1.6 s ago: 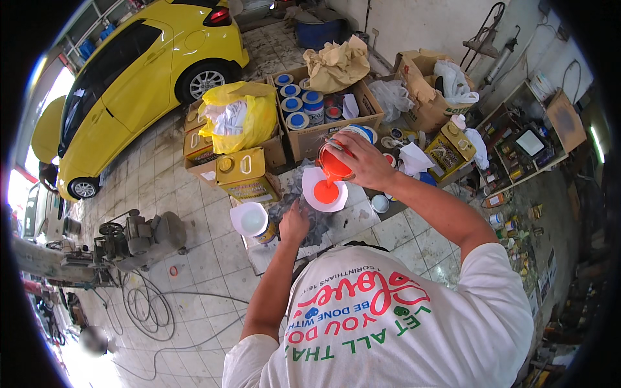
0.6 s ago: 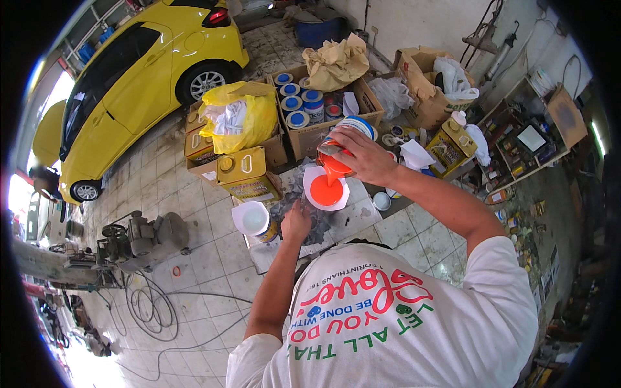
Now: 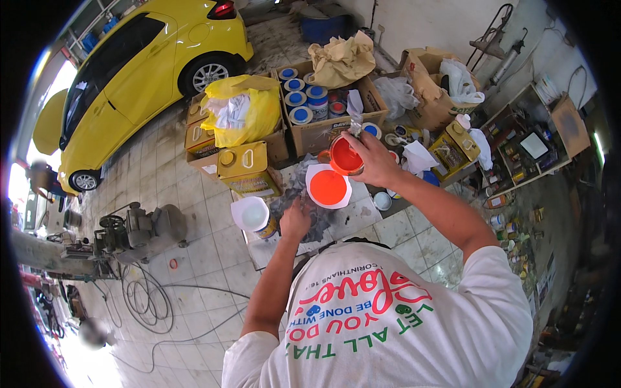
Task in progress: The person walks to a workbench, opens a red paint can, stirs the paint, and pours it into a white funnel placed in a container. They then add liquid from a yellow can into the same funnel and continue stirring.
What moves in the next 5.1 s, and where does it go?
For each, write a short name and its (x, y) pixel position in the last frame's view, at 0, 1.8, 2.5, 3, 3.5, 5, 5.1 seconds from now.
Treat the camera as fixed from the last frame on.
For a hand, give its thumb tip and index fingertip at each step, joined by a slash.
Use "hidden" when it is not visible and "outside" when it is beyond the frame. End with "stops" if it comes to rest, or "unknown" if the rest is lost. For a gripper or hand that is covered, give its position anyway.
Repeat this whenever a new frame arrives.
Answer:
red paint can with metal stirrer: (350, 153) (357, 174) (356, 187) (352, 175) (355, 176) (360, 201) (361, 200)
spray gun with white paper funnel: (326, 189) (331, 209) (303, 222) (327, 224) (337, 217) (228, 256) (218, 255)
left hand: (307, 207)/(298, 197) (311, 219)/(302, 206) (295, 239)/(286, 231) (313, 237)/(304, 227) (319, 233)/(310, 220) (222, 277)/(217, 267) (214, 276)/(208, 267)
right hand: (351, 177)/(344, 133) (366, 191)/(354, 157) (357, 195)/(369, 161) (365, 192)/(354, 145) (368, 195)/(353, 150) (346, 223)/(360, 196) (323, 220)/(333, 192)

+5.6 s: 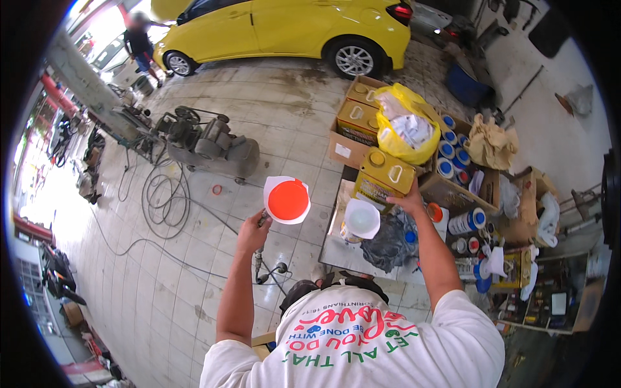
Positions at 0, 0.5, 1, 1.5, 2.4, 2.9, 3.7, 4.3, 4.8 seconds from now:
spray gun with white paper funnel: (285, 202) (284, 190) (308, 184) (314, 189) (311, 185) (314, 185) (324, 181) (341, 201) (387, 224)
yellow rectangular thinner can: (384, 179) (373, 169) (358, 166) (362, 174) (374, 174) (380, 175) (396, 175) (393, 184) (396, 186)
left hand: (270, 219)/(268, 210) (270, 211)/(264, 204) (288, 203)/(282, 196) (295, 207)/(287, 198) (295, 205)/(288, 199) (298, 205)/(289, 197) (307, 201)/(304, 192) (322, 220)/(322, 212) (362, 245)/(362, 241)
right hand: (387, 199)/(404, 171) (377, 186)/(399, 158) (379, 190)/(393, 143) (385, 200)/(394, 150) (394, 201)/(408, 151) (397, 204)/(414, 154) (398, 190)/(427, 164) (384, 205)/(414, 184) (421, 228)/(438, 214)

